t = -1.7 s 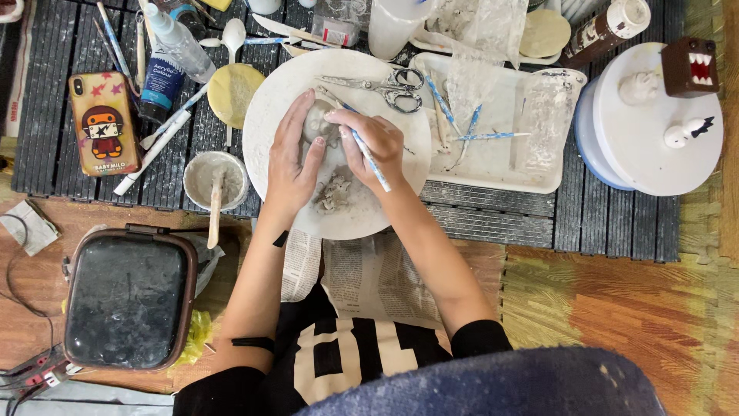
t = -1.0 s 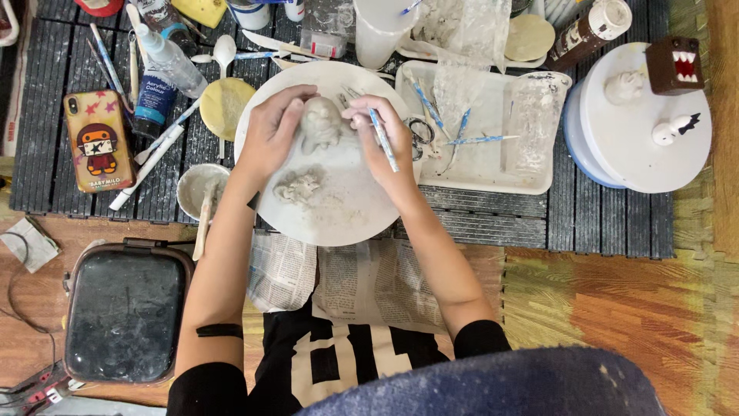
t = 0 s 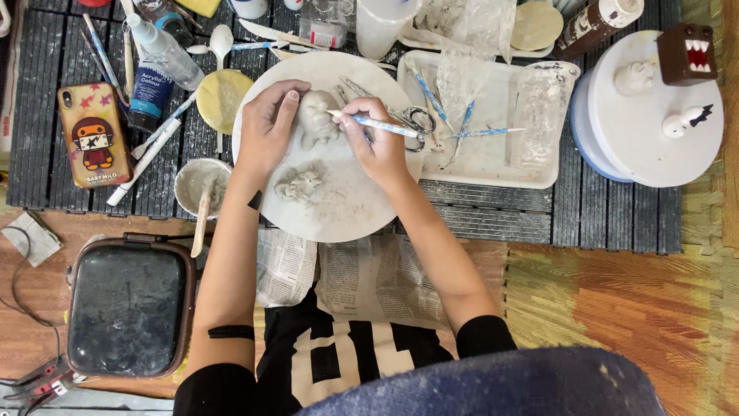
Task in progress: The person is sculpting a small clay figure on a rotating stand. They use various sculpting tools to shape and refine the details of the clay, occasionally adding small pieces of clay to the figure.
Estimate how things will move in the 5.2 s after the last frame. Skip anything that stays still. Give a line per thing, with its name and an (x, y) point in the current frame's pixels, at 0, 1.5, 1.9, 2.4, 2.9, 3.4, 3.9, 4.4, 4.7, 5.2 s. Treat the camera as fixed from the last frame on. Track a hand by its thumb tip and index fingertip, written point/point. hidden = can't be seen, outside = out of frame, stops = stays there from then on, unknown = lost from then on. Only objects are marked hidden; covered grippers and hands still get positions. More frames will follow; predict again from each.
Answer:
blue and white sculpting tool: (375, 124) (378, 139) (357, 142) (355, 134) (360, 124) (348, 124) (365, 121) (373, 114) (368, 103) (374, 106)
left hand: (294, 93)/(304, 89) (292, 89)/(304, 86) (287, 88)/(304, 91) (286, 87)/(303, 90) (283, 88)/(302, 92) (283, 88)/(303, 91) (282, 87)/(302, 91) (287, 89)/(304, 93) (287, 88)/(304, 93) (282, 83)/(302, 87)
right hand: (345, 118)/(348, 112) (359, 112)/(349, 105) (345, 123)/(334, 113) (343, 121)/(333, 108) (335, 111)/(342, 103) (323, 112)/(329, 104) (343, 110)/(350, 108) (340, 112)/(346, 96) (329, 115)/(337, 87) (342, 99)/(344, 84)

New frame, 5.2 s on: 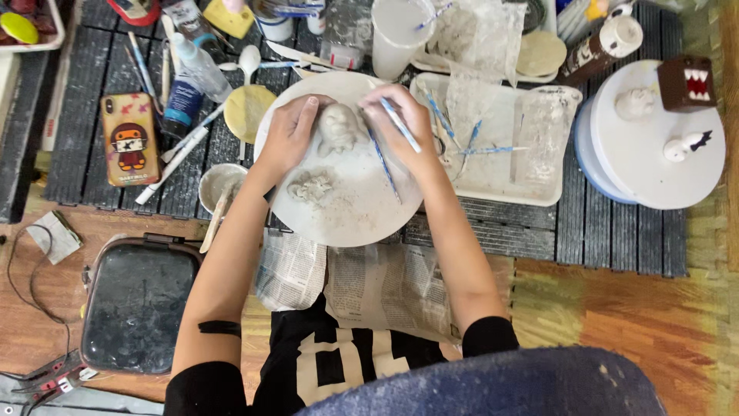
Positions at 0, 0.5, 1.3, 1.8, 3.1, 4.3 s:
small grey clay figure: (337, 127) (343, 122) hidden hidden (352, 123) (346, 121)
blue and white sculpting tool: (396, 120) (387, 142) (399, 167) (403, 160) (421, 145) (399, 106)
left hand: (315, 94)/(332, 100) (350, 134)/(340, 105) (363, 120)/(364, 109) (362, 119)/(364, 104) (363, 134)/(358, 102) (307, 178)/(296, 162)
right hand: (367, 112)/(370, 99) (376, 131)/(375, 110) (393, 156)/(390, 141) (399, 147)/(399, 131) (402, 137)/(397, 123) (371, 108)/(370, 105)

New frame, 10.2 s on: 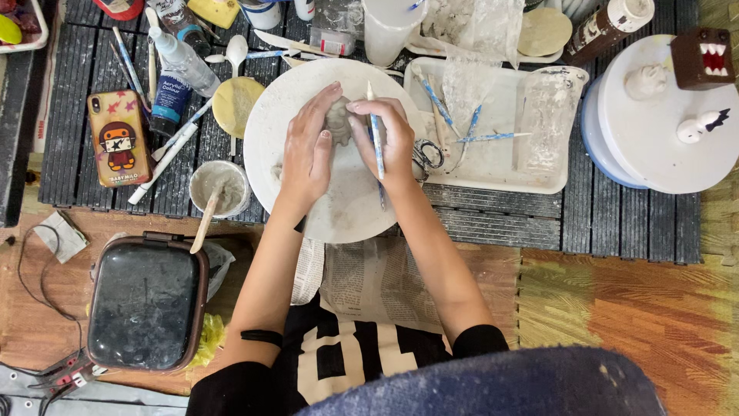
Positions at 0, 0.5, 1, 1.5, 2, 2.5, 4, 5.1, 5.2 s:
small grey clay figure: (338, 120) (339, 119) (338, 121) (336, 120) (330, 118) (316, 137) (341, 119) stops
blue and white sculpting tool: (376, 132) (375, 123) (379, 123) (369, 128) (401, 116) (393, 148) (359, 187) (327, 204) (327, 204)
left hand: (329, 134)/(336, 92) (325, 131)/(337, 91) (321, 130)/(336, 91) (320, 129)/(332, 89) (308, 128)/(315, 99) (309, 156)/(297, 138) (303, 183)/(286, 153) (296, 167)/(288, 144) (296, 167)/(289, 143)
right hand: (352, 119)/(359, 108) (344, 116)/(357, 102) (355, 114)/(363, 100) (344, 117)/(352, 105) (396, 86)/(399, 78) (375, 128)/(366, 121) (359, 180)/(345, 161) (320, 155)/(325, 143) (311, 160)/(312, 142)

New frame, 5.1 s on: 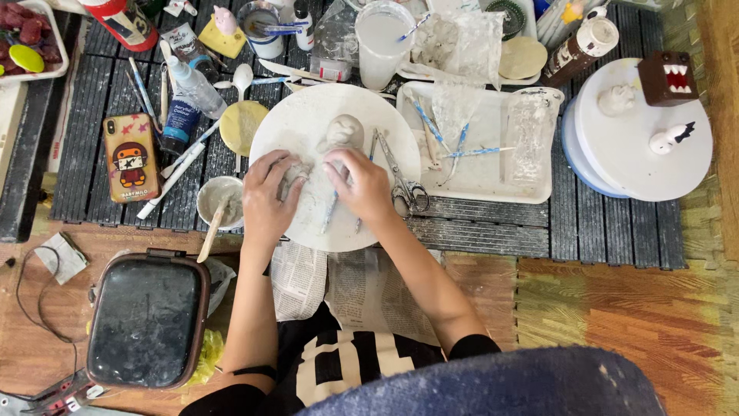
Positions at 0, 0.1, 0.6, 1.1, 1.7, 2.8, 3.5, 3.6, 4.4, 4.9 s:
tiny piece of clay: hidden hidden hidden hidden (312, 185) (345, 187) (355, 205) stops
left hand: (301, 182)/(295, 161) (301, 183)/(295, 160) (298, 184)/(294, 159) (298, 185)/(295, 159) (298, 186)/(295, 161) (341, 204)/(336, 180) (352, 213)/(336, 188) (352, 213)/(336, 189) (354, 213)/(349, 207) (358, 215)/(353, 211)
right hand: (323, 171)/(328, 161) (315, 176)/(316, 160) (310, 178)/(310, 169) (312, 177)/(318, 172) (319, 184)/(321, 177) (356, 189)/(361, 174) (362, 207)/(360, 193) (361, 206)/(361, 192) (363, 212)/(364, 200) (363, 214)/(366, 206)

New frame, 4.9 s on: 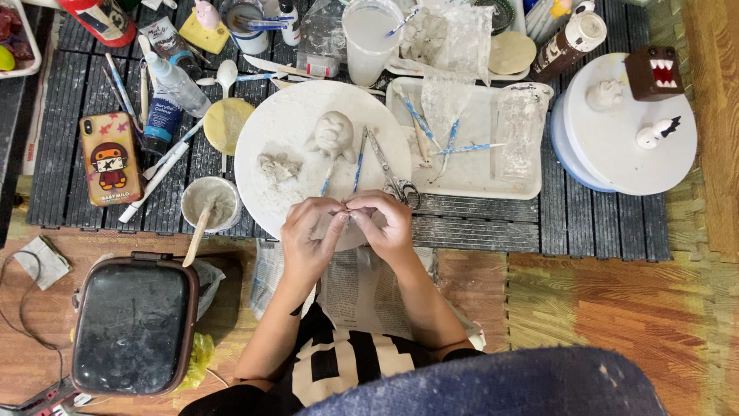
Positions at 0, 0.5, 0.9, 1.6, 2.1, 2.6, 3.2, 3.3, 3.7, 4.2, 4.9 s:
tiny piece of clay: (345, 207) (344, 210) (351, 210) (345, 217) (343, 219) (339, 216) (284, 211) (277, 212) (276, 212) (297, 213) (302, 214)
left hand: (345, 213)/(340, 209) (344, 217)/(338, 213) (275, 182)/(269, 183) (341, 224)/(334, 214) (340, 223)/(337, 216) (335, 221)/(328, 212) (285, 211)/(277, 211) (275, 210)/(269, 212) (274, 211)/(269, 211) (296, 218)/(289, 214) (301, 218)/(296, 216)
right hand: (350, 211)/(353, 203) (350, 216)/(352, 210) (359, 212)/(356, 208) (353, 221)/(349, 213) (351, 222)/(346, 215) (346, 218)/(341, 214) (290, 179)/(291, 173) (280, 173)/(278, 167) (288, 189)/(290, 180) (304, 214)/(304, 205) (309, 215)/(309, 208)

